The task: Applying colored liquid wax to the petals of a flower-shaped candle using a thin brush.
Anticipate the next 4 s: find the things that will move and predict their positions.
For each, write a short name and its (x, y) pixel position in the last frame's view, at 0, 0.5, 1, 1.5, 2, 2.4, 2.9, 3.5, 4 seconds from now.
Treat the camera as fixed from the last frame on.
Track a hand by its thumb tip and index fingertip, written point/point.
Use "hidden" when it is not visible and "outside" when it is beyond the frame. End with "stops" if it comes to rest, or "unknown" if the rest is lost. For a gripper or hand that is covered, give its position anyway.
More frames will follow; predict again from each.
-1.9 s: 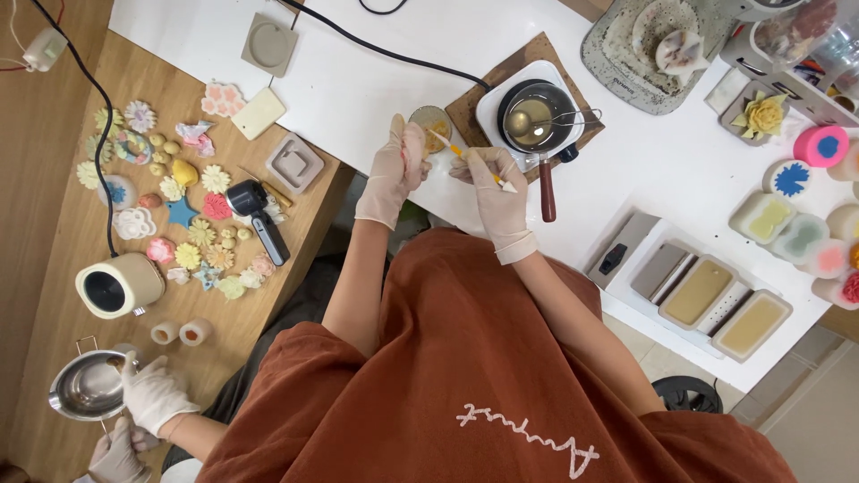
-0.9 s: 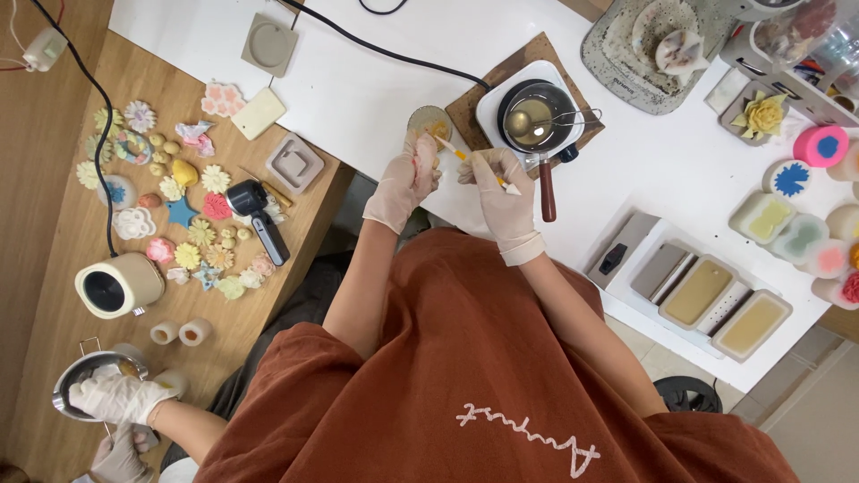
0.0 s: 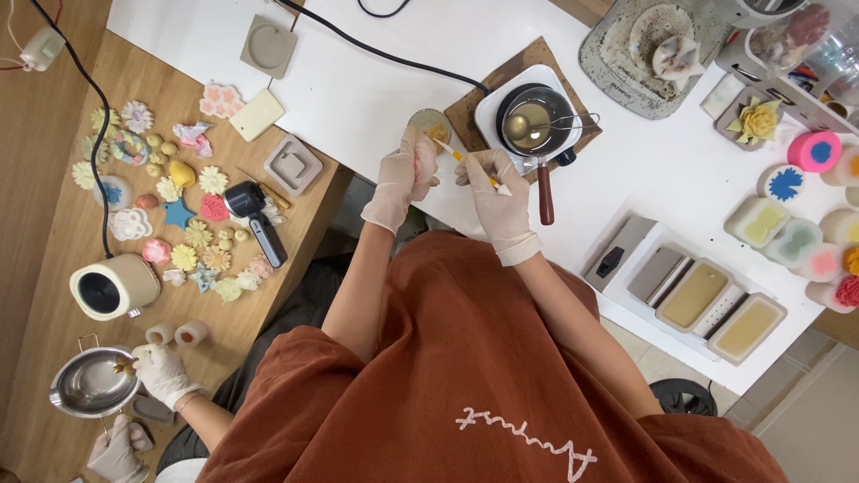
pink flower-shaped candle: (423, 161) (423, 159) (421, 162) (424, 159) (422, 160) (429, 158) (438, 157) (439, 154) (432, 146)
thin yellow brush with white ends: (470, 165) (468, 167) (468, 172) (475, 170) (482, 171) (482, 187) (490, 191) (489, 188) (485, 183)
left hand: (406, 129)/(427, 156) (409, 124)/(425, 158) (405, 129)/(423, 157) (406, 124)/(426, 147) (404, 128)/(426, 152) (414, 122)/(434, 152) (424, 130)/(434, 156) (427, 126)/(433, 145) (418, 107)/(430, 136)
right hand: (469, 161)/(468, 163) (462, 165)/(462, 166) (466, 163)/(462, 166) (479, 163)/(475, 168) (477, 165)/(477, 168) (480, 180)/(478, 184) (493, 185)/(492, 189) (489, 182)/(487, 186) (484, 180)/(476, 180)

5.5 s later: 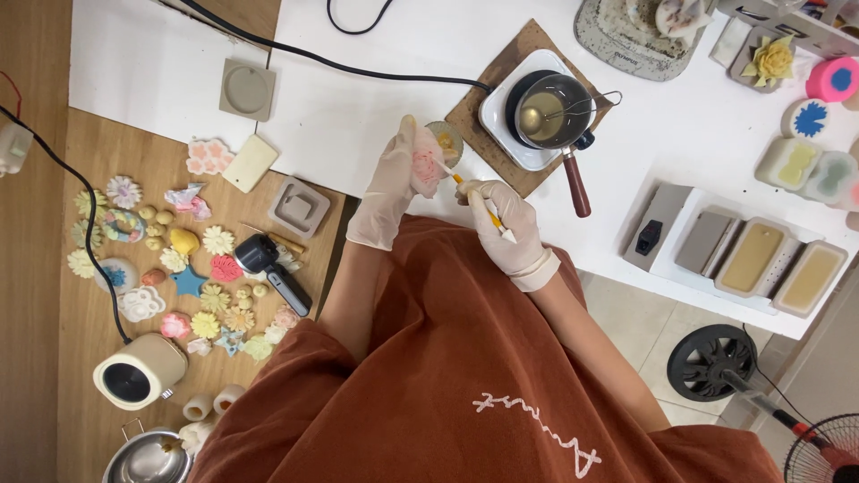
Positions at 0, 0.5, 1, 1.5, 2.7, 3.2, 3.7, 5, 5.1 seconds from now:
pink flower-shaped candle: (425, 162) (428, 159) (436, 156) (435, 158) (434, 173) (433, 178) (434, 180) (439, 158) (443, 157)
thin yellow brush with white ends: (475, 200) (506, 197) (493, 188) (503, 181) (487, 193) (492, 186) (485, 195) (477, 150) (480, 152)
left hand: (404, 115)/(428, 133) (419, 127)/(427, 147) (435, 144)/(430, 135) (433, 145)/(433, 142) (415, 134)/(436, 156) (415, 142)/(440, 163) (418, 145)/(441, 167) (421, 140)/(438, 142) (425, 143)/(440, 139)
right hand: (473, 194)/(465, 192) (512, 190)/(501, 194) (494, 183)/(481, 184) (507, 171)/(493, 175) (492, 186)/(481, 186) (491, 183)/(483, 183) (482, 188)/(472, 189) (451, 171)/(458, 147) (458, 162)/(464, 149)

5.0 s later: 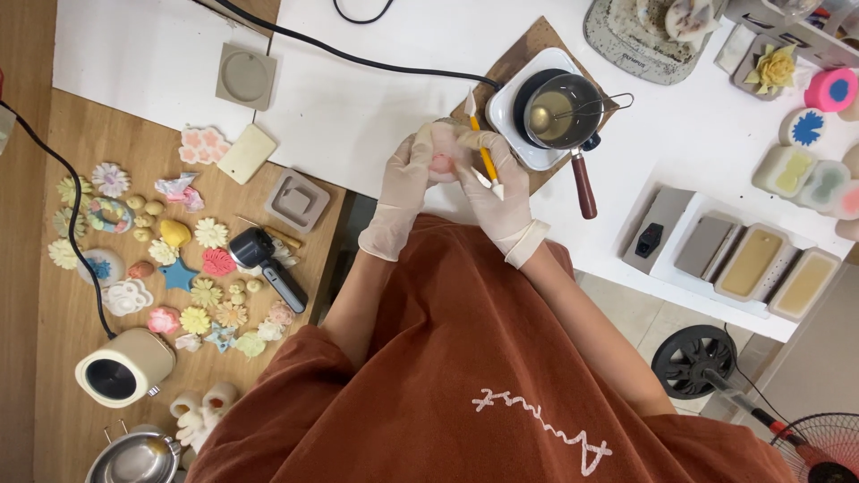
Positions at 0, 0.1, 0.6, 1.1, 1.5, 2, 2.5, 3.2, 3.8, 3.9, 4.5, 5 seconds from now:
thin yellow brush with white ends: (483, 148) (487, 151) (481, 144) (494, 138) (493, 140) (493, 147) (491, 145) (502, 182) (491, 200) (491, 201) (485, 199) (492, 195)
left hand: (423, 135)/(439, 137) (427, 138)/(441, 134) (419, 138)/(433, 132) (425, 141)/(447, 122) (437, 147)/(459, 122) (437, 159)/(466, 149) (436, 159)/(456, 144) (410, 127)/(427, 155) (410, 135)/(427, 162) stops
right hand: (456, 169)/(464, 145) (464, 160)/(471, 147) (460, 165)/(470, 140) (456, 172)/(471, 136) (454, 176)/(472, 136) (460, 185)/(475, 151) (452, 189)/(468, 151) (500, 174)/(484, 183) (484, 199)/(478, 206) (481, 198)/(476, 206) (475, 200)/(473, 205) (484, 193)/(478, 201)

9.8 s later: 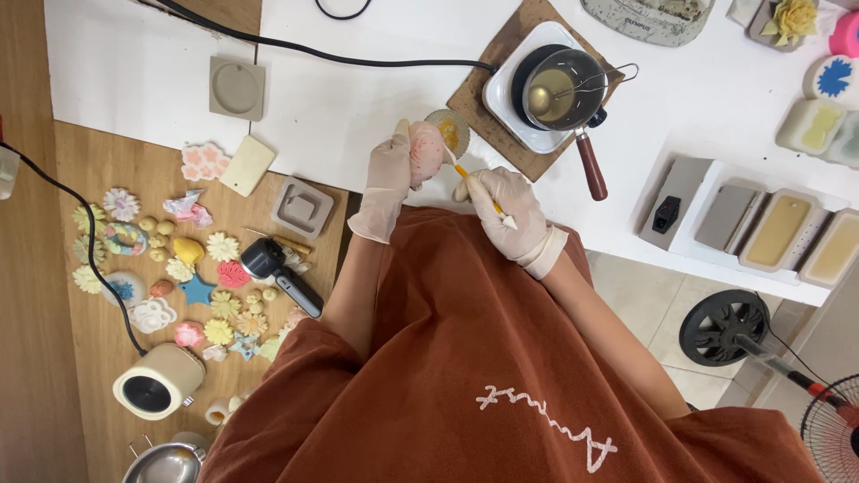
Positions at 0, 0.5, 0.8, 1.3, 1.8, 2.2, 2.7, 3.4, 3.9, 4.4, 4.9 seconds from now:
pink flower-shaped candle: (425, 150) (427, 145) (432, 142) (433, 137) (428, 138) (432, 138) (430, 136) (432, 134) (430, 130) (424, 133) (429, 137)
left hand: (401, 123)/(419, 154) (405, 120)/(422, 150) (423, 136)/(412, 131) (428, 150)/(418, 120) (414, 138)/(405, 119) (420, 132)/(417, 124) (423, 141)/(415, 124) (427, 143)/(415, 115) (421, 138)/(416, 117) (404, 112)/(420, 123) (428, 152)/(412, 110)

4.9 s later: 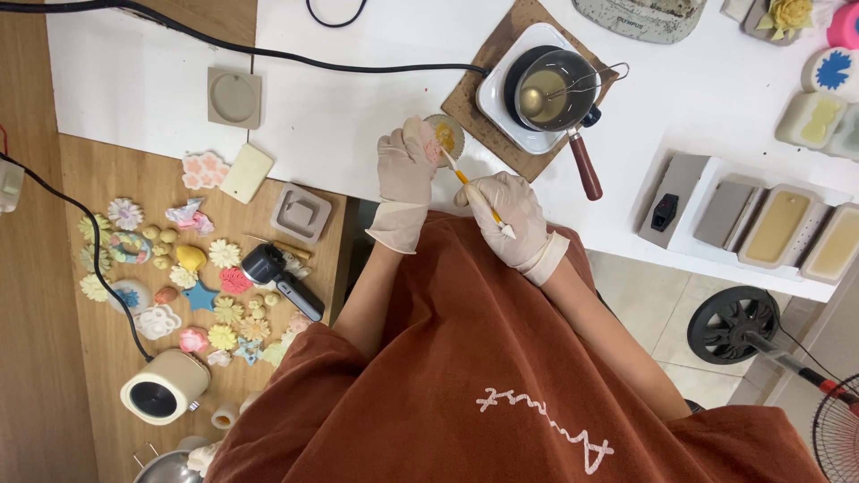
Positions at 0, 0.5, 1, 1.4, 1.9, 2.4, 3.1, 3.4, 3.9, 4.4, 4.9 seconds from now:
pink flower-shaped candle: (427, 145) (428, 145) (428, 146) (427, 145) (433, 151) (433, 153) (432, 151) (430, 150) (396, 150) stops
thin yellow brush with white ends: (478, 195) (479, 199) (477, 196) (475, 194) (475, 175) (482, 170) (493, 167) (491, 169) (456, 173) (463, 154) (467, 148)
left hand: (427, 160)/(409, 119) (426, 160)/(411, 131) (428, 161)/(409, 123) (423, 157)/(408, 128) (435, 155)/(427, 139) (433, 161)/(426, 148) (426, 153)/(421, 128) (408, 128)/(426, 134) (372, 130)/(391, 133) stops
right hand: (470, 195)/(465, 203) (474, 193)/(465, 203) (467, 195)/(462, 209) (466, 192)/(462, 206) (469, 167)/(455, 184) (480, 157)/(467, 182) (491, 150)/(475, 177) (479, 179)/(479, 175) (443, 185)/(443, 173) (451, 158)/(449, 154) (452, 148)/(452, 145)

